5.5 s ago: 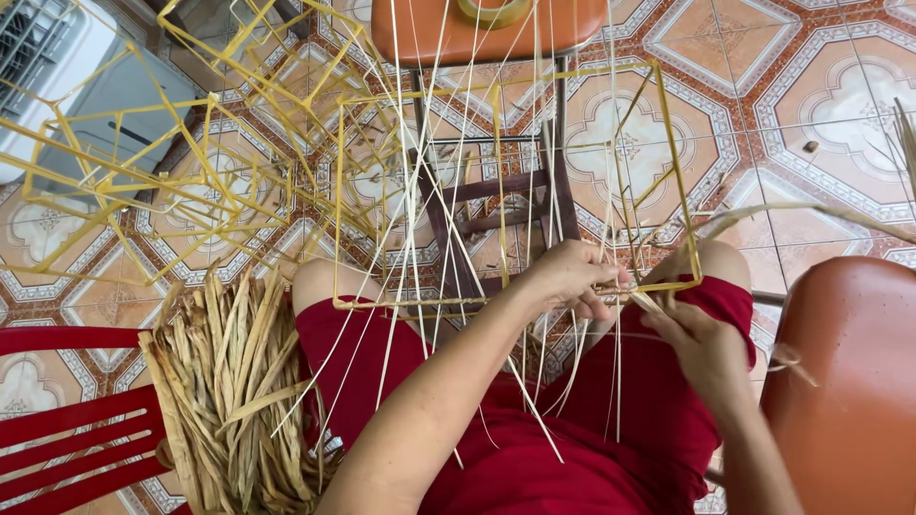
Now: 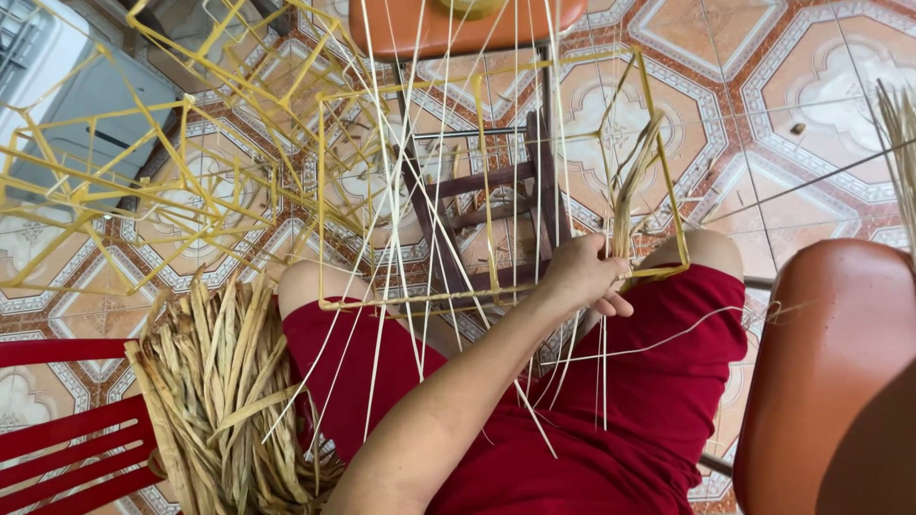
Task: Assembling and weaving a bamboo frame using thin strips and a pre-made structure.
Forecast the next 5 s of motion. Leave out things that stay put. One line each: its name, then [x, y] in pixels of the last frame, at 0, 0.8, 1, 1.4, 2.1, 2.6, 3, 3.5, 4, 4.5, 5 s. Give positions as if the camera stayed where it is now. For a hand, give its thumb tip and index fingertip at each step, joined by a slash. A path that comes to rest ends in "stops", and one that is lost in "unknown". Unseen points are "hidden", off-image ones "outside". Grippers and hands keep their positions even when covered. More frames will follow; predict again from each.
dried flat fiber strand: [627, 179] [630, 171] [632, 171] [628, 174] [628, 173] [627, 171] [616, 213] [615, 209] [625, 174] [639, 180] [671, 227]
thin bamboo strip: hidden [777, 147] [723, 155] [673, 189] [705, 166] [648, 183] [623, 233] [631, 230] [624, 222] [635, 229] [630, 236]

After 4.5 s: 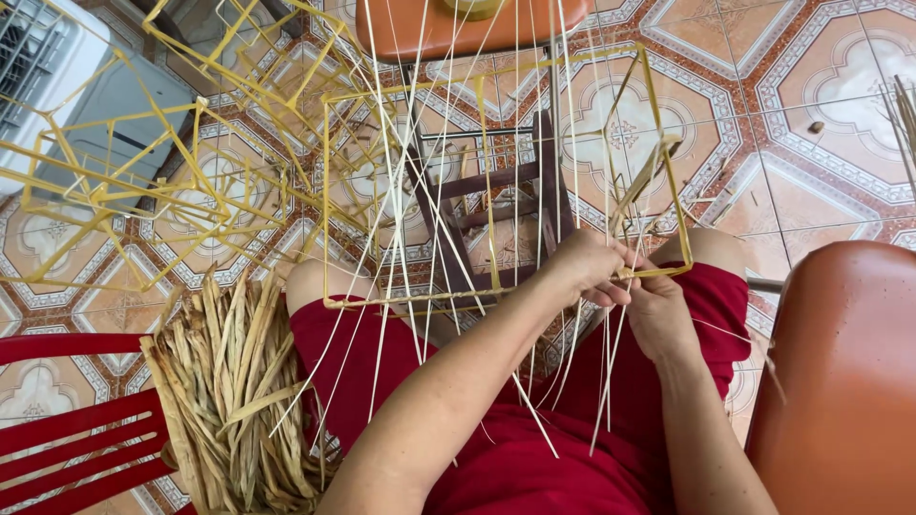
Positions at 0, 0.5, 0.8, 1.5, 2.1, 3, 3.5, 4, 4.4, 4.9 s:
dried flat fiber strand: [644, 179] [675, 227] [681, 266] [692, 293] [790, 279] [671, 138] [661, 192] [694, 278] [717, 309] [787, 238]
left hand: [614, 257]/[630, 260] [622, 251]/[627, 246] [526, 208]/[539, 200] [637, 263]/[627, 234] [626, 267]/[635, 259] [645, 275]/[633, 273] [654, 264]/[643, 271] [651, 249]/[656, 261] [643, 238]/[652, 248] [603, 230]/[617, 220]
right hand: [621, 276]/[618, 249] [684, 304]/[679, 308] [704, 312]/[699, 316] [726, 321]/[717, 317] [868, 274]/[835, 289] unknown

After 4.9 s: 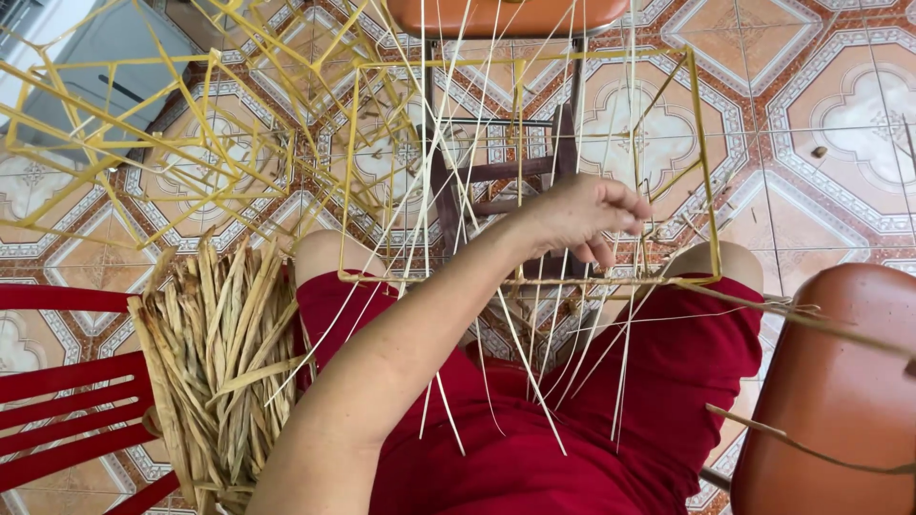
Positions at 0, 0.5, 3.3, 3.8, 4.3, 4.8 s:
dried flat fiber strand: [794, 251] [835, 212] [732, 150] [731, 147] [730, 148] [692, 199]
thin bamboo strip: hidden hidden hidden hidden [800, 162] [694, 199]
left hand: [631, 221]/[644, 213] [575, 245]/[606, 231] [674, 262]/[663, 269] [664, 265]/[660, 269] [671, 264]/[667, 267] [671, 258]/[671, 261]

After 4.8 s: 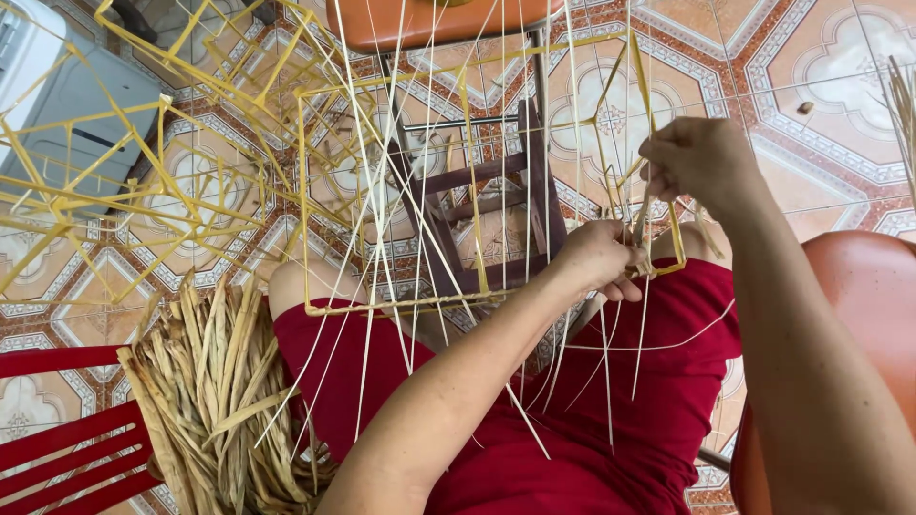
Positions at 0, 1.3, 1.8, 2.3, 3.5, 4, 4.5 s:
dried flat fiber strand: [651, 186] [665, 152] [664, 147] [659, 150] [694, 281] [741, 324] [808, 153]
thin bamboo strip: [653, 186] [650, 192] [645, 202] [644, 207] [647, 206] [650, 210] [650, 201]
left hand: [638, 248]/[640, 251] [638, 253]/[631, 258] [633, 250]/[626, 252] [630, 247]/[631, 252] [638, 241]/[632, 244] [659, 259]/[649, 254] [661, 282]/[658, 259]

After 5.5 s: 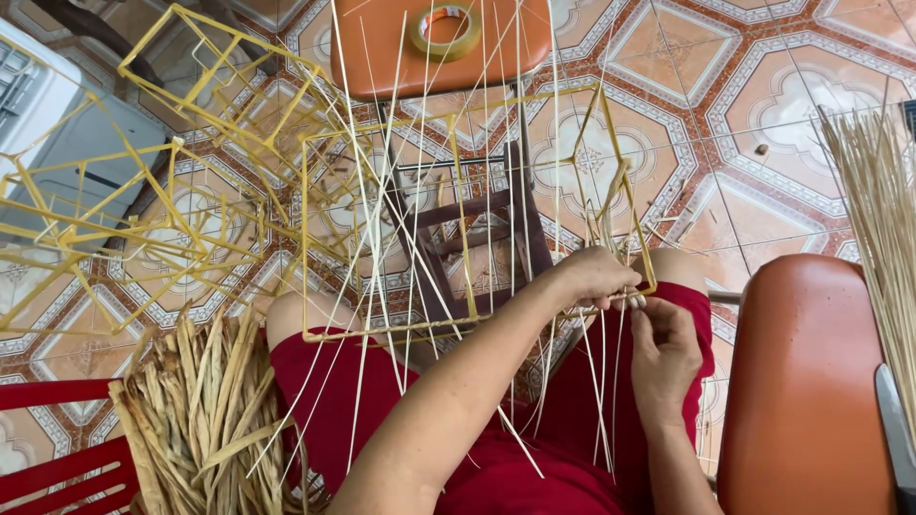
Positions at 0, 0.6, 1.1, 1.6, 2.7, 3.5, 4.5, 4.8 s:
dried flat fiber strand: [617, 200] [640, 312] [676, 310] [779, 292] [632, 237] [646, 274] [745, 242] [637, 236]
left hand: [632, 286]/[625, 298] [631, 269]/[634, 284] [633, 271]/[635, 289] [639, 275]/[644, 283] [646, 286]/[623, 304] [639, 266]/[641, 283] [647, 278]/[637, 277] [650, 265]/[629, 276]
right hand: [640, 312]/[650, 304] [719, 324]/[699, 308] [725, 329]/[706, 345] [799, 282]/[765, 290] [633, 304]/[644, 299] [663, 312]/[661, 314] [738, 240]/[733, 238] [626, 208]/[632, 207]

